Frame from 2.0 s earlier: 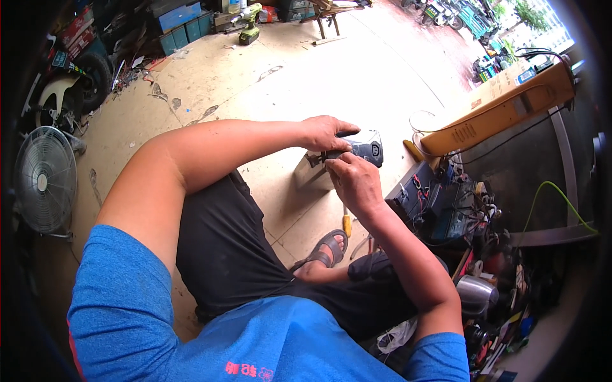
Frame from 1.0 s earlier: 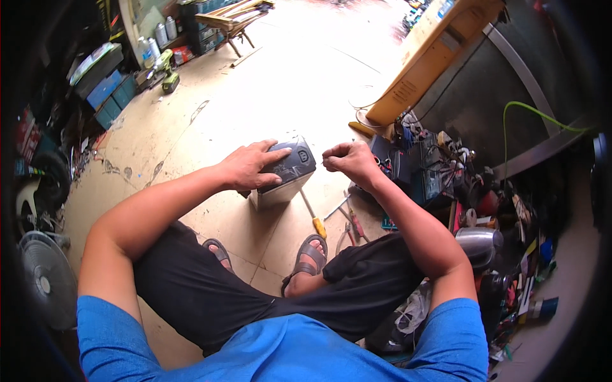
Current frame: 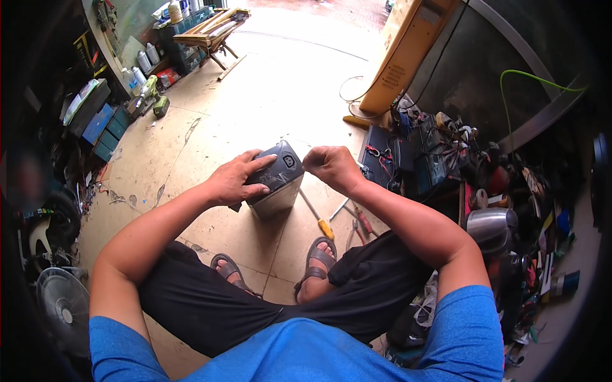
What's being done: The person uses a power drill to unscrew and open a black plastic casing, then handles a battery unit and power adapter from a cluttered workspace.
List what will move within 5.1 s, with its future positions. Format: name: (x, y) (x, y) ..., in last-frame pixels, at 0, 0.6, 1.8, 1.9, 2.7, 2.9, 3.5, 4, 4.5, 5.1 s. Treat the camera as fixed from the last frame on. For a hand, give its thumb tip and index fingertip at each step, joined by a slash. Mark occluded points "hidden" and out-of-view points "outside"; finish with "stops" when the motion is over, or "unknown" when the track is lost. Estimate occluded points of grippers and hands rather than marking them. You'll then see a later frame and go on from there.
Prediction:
black plastic battery casing: (276, 180) (275, 181) (281, 188) (280, 188) (272, 182) (269, 182) (261, 181) (264, 180) (265, 179) (254, 200)
red and black cordless drill: hidden hidden (405, 252) (405, 252) (427, 213) (433, 200) (265, 206) (264, 207) (257, 202) (214, 190)
left hand: (263, 191)/(273, 156) (264, 192)/(273, 157) (251, 195)/(268, 156) (250, 194)/(268, 155) (259, 194)/(267, 155) (254, 205)/(262, 158) (252, 211)/(257, 165) (253, 204)/(258, 163) stops
right hand: (308, 165)/(307, 163) (309, 169)/(306, 164) (362, 252)/(364, 253) (357, 264)/(360, 265) (402, 241)/(402, 241) (440, 205)/(431, 198) (311, 219)/(307, 200) (304, 221)/(303, 203) (303, 213)/(306, 202) (279, 193)/(282, 177)

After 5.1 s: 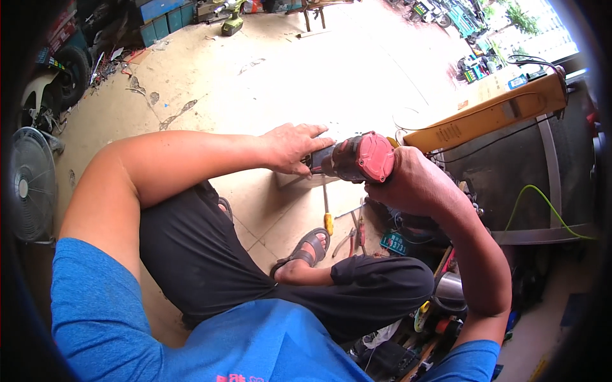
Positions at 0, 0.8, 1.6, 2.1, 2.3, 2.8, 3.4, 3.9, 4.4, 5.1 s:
black plastic battery casing: (308, 170) (330, 158) (309, 169) (310, 170) (309, 171) (309, 171) (309, 173) (309, 175) (325, 169) (335, 168)
red and black cordless drill: (359, 159) (361, 201) (358, 154) (356, 156) (357, 159) (352, 158) (352, 158) (351, 162) (374, 138) (453, 179)
left hand: (305, 171)/(331, 140) (310, 173)/(332, 138) (300, 169)/(331, 139) (301, 170)/(333, 140) (302, 171)/(334, 142) (302, 170)/(321, 147) (301, 169)/(323, 144) (302, 170)/(328, 145) (309, 169)/(337, 147) (336, 189)/(357, 148)
right hand: (372, 187)/(375, 173) (370, 217)/(375, 209) (374, 183)/(374, 165) (371, 184)/(371, 167) (372, 185)/(372, 171) (368, 185)/(370, 175) (367, 186)/(369, 174) (366, 184)/(372, 176) (386, 162)/(393, 147) (423, 193)/(428, 180)

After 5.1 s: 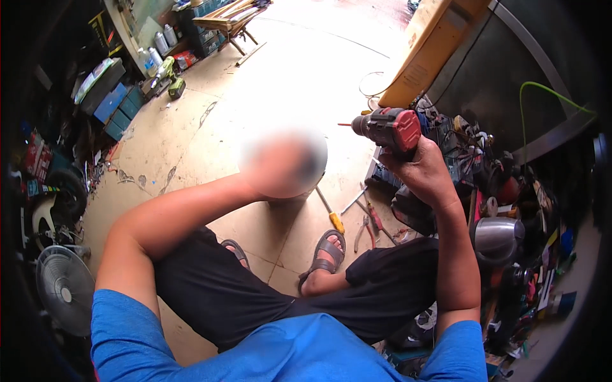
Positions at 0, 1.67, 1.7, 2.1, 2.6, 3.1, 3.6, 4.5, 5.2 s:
red and black cordless drill: (392, 130) (378, 164) (377, 163) (352, 143) (340, 135) (338, 137) (335, 136) (334, 134) (387, 123)
left hand: (305, 193)/(309, 145) (315, 179)/(310, 136) (315, 179)/(309, 136) (320, 181)/(311, 144) (324, 179)/(314, 155) (313, 183)/(306, 142) (315, 183)/(303, 151) (315, 181)/(306, 155) (309, 187)/(311, 139)
right hand: (385, 158)/(389, 141) (380, 187)/(378, 173) (379, 187)/(377, 173) (372, 171)/(372, 163) (366, 164)/(368, 156) (367, 166)/(370, 157) (365, 166)/(370, 158) (365, 167)/(367, 160) (408, 160)/(402, 136)

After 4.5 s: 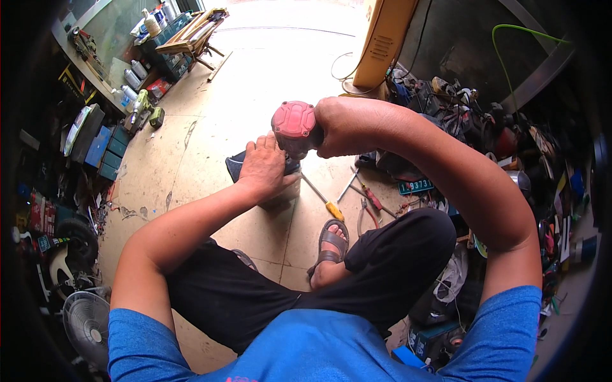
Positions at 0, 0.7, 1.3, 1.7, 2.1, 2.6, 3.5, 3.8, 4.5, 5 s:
black plastic battery casing: (267, 178) (269, 174) (280, 178) (284, 181) (278, 177) (266, 171) (266, 170) (265, 171) (260, 172) (266, 169)
red and black cordless drill: (295, 126) (346, 101) (415, 234) (433, 239) (402, 237) (426, 213) hidden hidden hidden hidden
left hand: (294, 176)/(280, 153) (290, 183)/(281, 136) (272, 179)/(275, 132) (263, 182)/(273, 135) (256, 185)/(263, 136) (256, 190)/(244, 139) (238, 185)/(241, 176) (236, 184)/(239, 175) (246, 188)/(247, 187) (254, 193)/(256, 187)
right hand: (329, 152)/(332, 144) (371, 133)/(359, 110) (402, 241)/(408, 237) (424, 235)/(428, 236) (389, 231)/(394, 234) (383, 232)/(384, 234) (388, 100)/(382, 96) (289, 157)/(280, 112) (293, 170)/(268, 135) (303, 165)/(272, 133)

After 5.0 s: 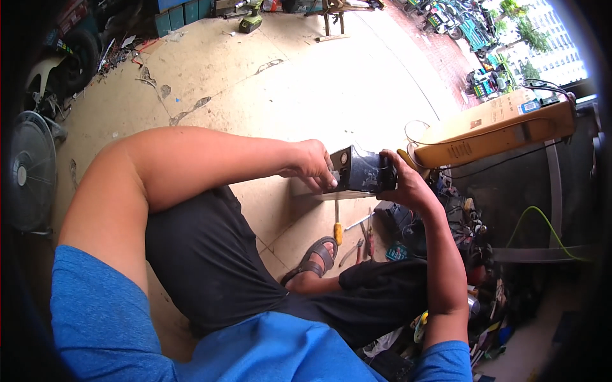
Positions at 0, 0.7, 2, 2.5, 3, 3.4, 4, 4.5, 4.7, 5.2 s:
black plastic battery casing: (356, 175) (362, 176) (360, 180) (356, 179) (349, 177) (363, 178) (362, 185) stops
yellow-handled screwdriver: (338, 223) (338, 223) (338, 223) (338, 223) (338, 223) (338, 223) (332, 210) (372, 234) (370, 234) (352, 248)
left hand: (334, 186)/(331, 179) (331, 182)/(333, 171) (332, 186)/(335, 166) (330, 185)/(329, 169) (327, 171)/(310, 164) (345, 190)/(373, 151) (336, 190)/(375, 156) (333, 187)/(375, 156) stops
right hand: (383, 197)/(383, 154) (385, 199)/(385, 155) (381, 201)/(382, 158) (379, 200)/(381, 155) (377, 197)/(377, 152) (378, 188)/(385, 148) (323, 221)/(327, 220) (364, 244)/(368, 241) (363, 244)/(366, 241) (349, 254)/(352, 252)

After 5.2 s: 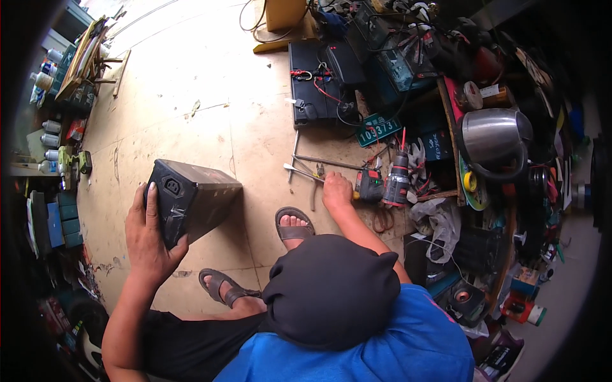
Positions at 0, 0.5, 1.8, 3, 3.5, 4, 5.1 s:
yellow-handled screwdriver: (321, 180) (321, 159) (262, 116) stops
red-handled pliers: (318, 184) (318, 172) (254, 137) stops
metal T-handle wrench: (295, 157) (294, 156) (235, 122) stops
red-handled scissors: (382, 219) hidden hidden (387, 218) (386, 272) (570, 231) (561, 173)
left hand: (176, 235)/(150, 184) (177, 236)/(151, 184) (189, 239)/(155, 187) (176, 230)/(149, 181) (173, 227)/(145, 179) (177, 228)/(145, 177) (178, 232)/(148, 182)
right hand: (330, 183)/(331, 178) (327, 157)/(326, 159) (299, 195)/(301, 194) (372, 212)/(379, 208) (376, 247)/(367, 247) (559, 216)/(557, 212) (553, 173)/(567, 166)

